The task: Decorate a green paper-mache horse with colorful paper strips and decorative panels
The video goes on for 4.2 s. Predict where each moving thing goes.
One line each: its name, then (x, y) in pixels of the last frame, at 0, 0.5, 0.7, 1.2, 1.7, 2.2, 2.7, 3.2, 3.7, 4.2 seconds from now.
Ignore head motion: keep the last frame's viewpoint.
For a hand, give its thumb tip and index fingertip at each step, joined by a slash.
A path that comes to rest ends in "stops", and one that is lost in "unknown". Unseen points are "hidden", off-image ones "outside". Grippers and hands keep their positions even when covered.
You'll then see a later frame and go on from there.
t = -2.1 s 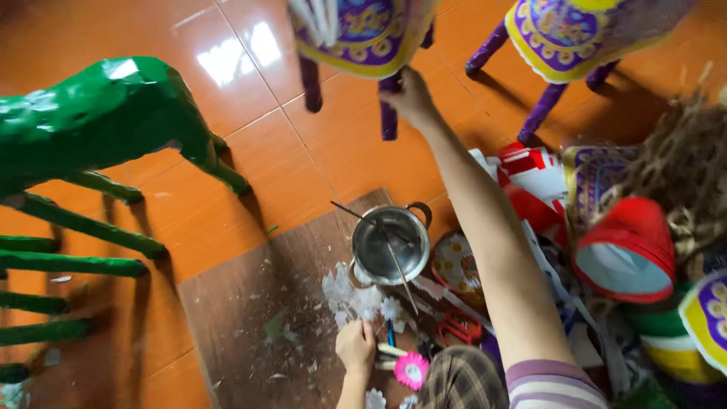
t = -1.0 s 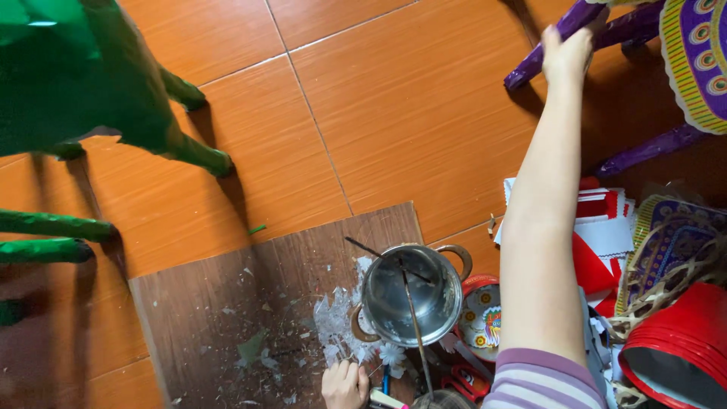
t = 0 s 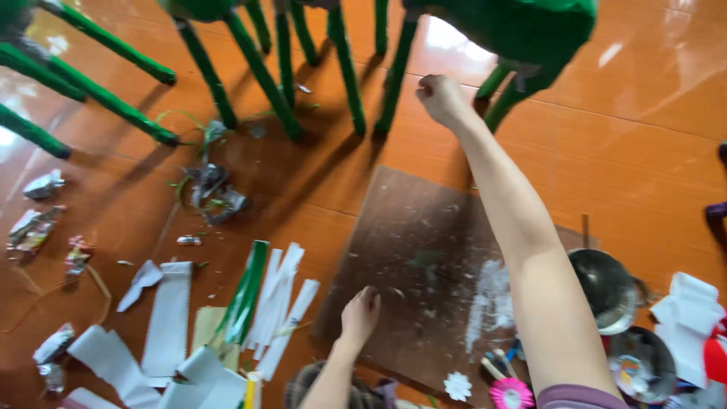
green paper-mache horse: (511, 25) (502, 21) (510, 13) (525, 155) (533, 198) (501, 190) (476, 200) (477, 195) (489, 187) (518, 201)
wooden glue brush stick: (589, 319) (589, 319) (589, 319) (589, 319) (589, 319) (589, 319) (589, 319) (611, 302) (602, 306) outside
left hand: (377, 298)/(374, 293) (393, 297)/(377, 290) (394, 298)/(380, 292) (380, 288)/(379, 287) (375, 303)/(378, 297) (396, 290)/(376, 261) (399, 282)/(383, 259) (400, 288)/(379, 261) (388, 296)/(369, 265) (409, 302)/(392, 270)
right hand: (421, 92)/(421, 87) (386, 26)/(402, 10) (416, 34)/(423, 19) (418, 199)/(428, 189) (416, 234)/(449, 209) (507, 307)/(533, 285) (495, 294)/(514, 290) (573, 313)/(580, 306) (591, 318)/(585, 309) outside

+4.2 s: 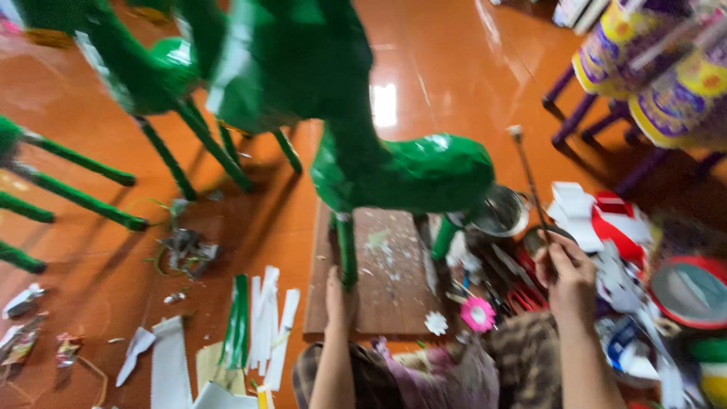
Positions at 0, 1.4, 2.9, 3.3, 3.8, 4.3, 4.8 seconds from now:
green paper-mache horse: (392, 170) (388, 169) (388, 163) (387, 165) (382, 164) (382, 173) (376, 165)
wooden glue brush stick: (530, 187) (366, 143) (374, 233) (415, 218) (481, 202) (489, 220) (488, 224)
left hand: (356, 284)/(332, 264) (359, 274)/(345, 263) (360, 271)/(346, 265) (359, 272)/(344, 264) (352, 270)/(342, 264) (347, 272)/(329, 260) (287, 291)/(291, 290)
right hand: (551, 245)/(546, 231) (420, 196)/(412, 184) (367, 271)/(371, 267) (406, 257)/(407, 258) (477, 240)/(469, 244) (503, 233)/(501, 220) (498, 262)/(494, 258)

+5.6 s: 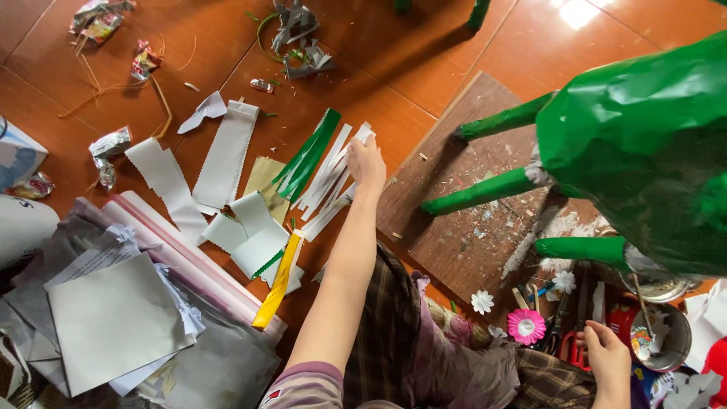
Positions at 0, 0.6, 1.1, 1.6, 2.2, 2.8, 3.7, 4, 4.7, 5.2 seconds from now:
green paper-mache horse: (642, 148) (642, 148) (642, 148) (642, 148) (642, 148) (619, 149) (615, 174) stops
white paper strip tassel: (338, 168) (349, 205) (379, 220) (356, 192) (381, 188) (607, 63) (445, 108) stops
left hand: (376, 147)/(371, 136) (372, 146)/(379, 131) (417, 165)/(429, 157) (391, 222)/(394, 209) (559, 167)/(575, 160) outside (356, 157)/(359, 149) (352, 195)/(355, 197) (353, 205)/(346, 174) (393, 255)/(394, 247)
right hand: (590, 329)/(586, 322) (581, 320)/(578, 312) (562, 319)/(559, 311) (355, 214)/(344, 197) (390, 204)/(377, 181) (393, 210)/(385, 193) (373, 219)/(373, 192) (344, 280)/(335, 257) (476, 358)/(478, 355) outside

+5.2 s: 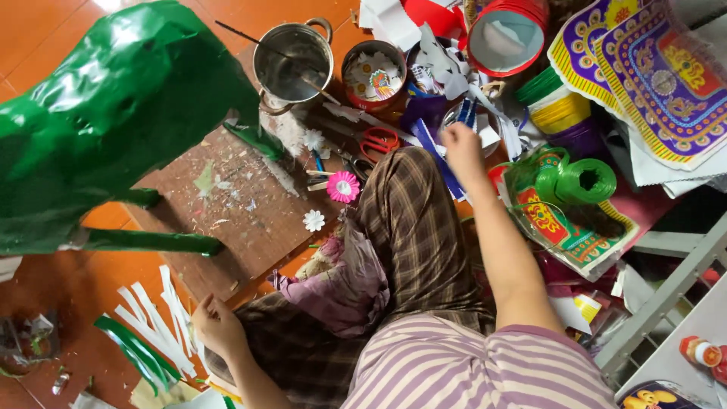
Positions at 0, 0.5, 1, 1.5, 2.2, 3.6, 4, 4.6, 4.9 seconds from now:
green paper-mache horse: (108, 125) (108, 125) (108, 125) (108, 125) (108, 125) (108, 125) (108, 125) (108, 148) (104, 150)
colorful dragon paper cutout: (381, 83) (382, 81) (422, 73) (423, 75) (336, 63) (197, 296) (39, 327) outside outside
left hand: (215, 302)/(211, 296) (215, 298)/(214, 294) (214, 292)/(213, 291) (213, 292)/(213, 291) (213, 291)/(214, 289) (188, 294)/(183, 302) (73, 339)/(53, 358) outside outside
right hand: (442, 135)/(440, 135) (397, 72)/(397, 73) (427, 80)/(428, 74) (427, 81)/(426, 82) (346, 59)/(339, 54) (209, 270)/(171, 257) (78, 340)/(68, 334) outside unknown

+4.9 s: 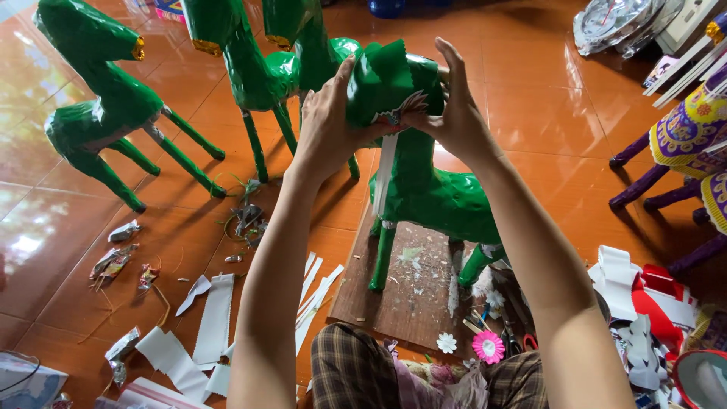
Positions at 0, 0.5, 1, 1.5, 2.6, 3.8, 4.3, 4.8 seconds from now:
yellow foil strip: hidden hidden hidden hidden (252, 369) (361, 325) (388, 327) (423, 358)
bunch of yellow foil strips: hidden hidden hidden hidden (249, 390) (364, 339) (239, 334) (261, 400)
left hand: (392, 127)/(350, 59) (356, 138)/(327, 77) (353, 128)/(332, 94) (327, 146)/(303, 125) (253, 366)/(250, 364) (354, 336)/(348, 322) (239, 347)/(245, 327) (260, 398)/(249, 377)
right hand: (405, 125)/(440, 44) (463, 121)/(481, 78) (547, 318)/(532, 309) (559, 331)/(547, 318) (522, 318)/(518, 321) (354, 325)/(362, 330) (406, 342)/(405, 316) (426, 345)/(432, 323)

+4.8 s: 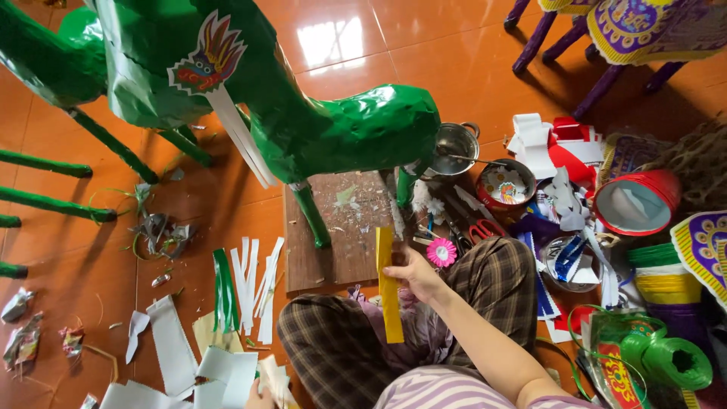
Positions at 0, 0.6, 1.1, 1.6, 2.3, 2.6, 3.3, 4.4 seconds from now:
wooden glue brush stick: (474, 160) (474, 160) (474, 160) (456, 147) (449, 173) (437, 221) (342, 213) (371, 219)
yellow foil strip: (389, 284) (367, 251) (368, 228) (351, 236) (352, 236) (354, 230) (357, 231) (364, 231)
bunch of yellow foil strips: (273, 384) (272, 366) stops
left hand: (271, 383)/(252, 372) (380, 284)/(363, 261) (366, 261)/(370, 250) (361, 257)/(363, 256) (361, 260)/(355, 254) (364, 256)/(356, 247) (370, 256)/(363, 251) (368, 260)/(362, 253)
right hand: (386, 272)/(384, 249) (365, 270)/(370, 234) (366, 224)/(383, 188) (472, 149)/(474, 138) (467, 184)/(466, 186) (450, 231)/(443, 224) (368, 226)/(359, 222) (392, 237)/(385, 230)

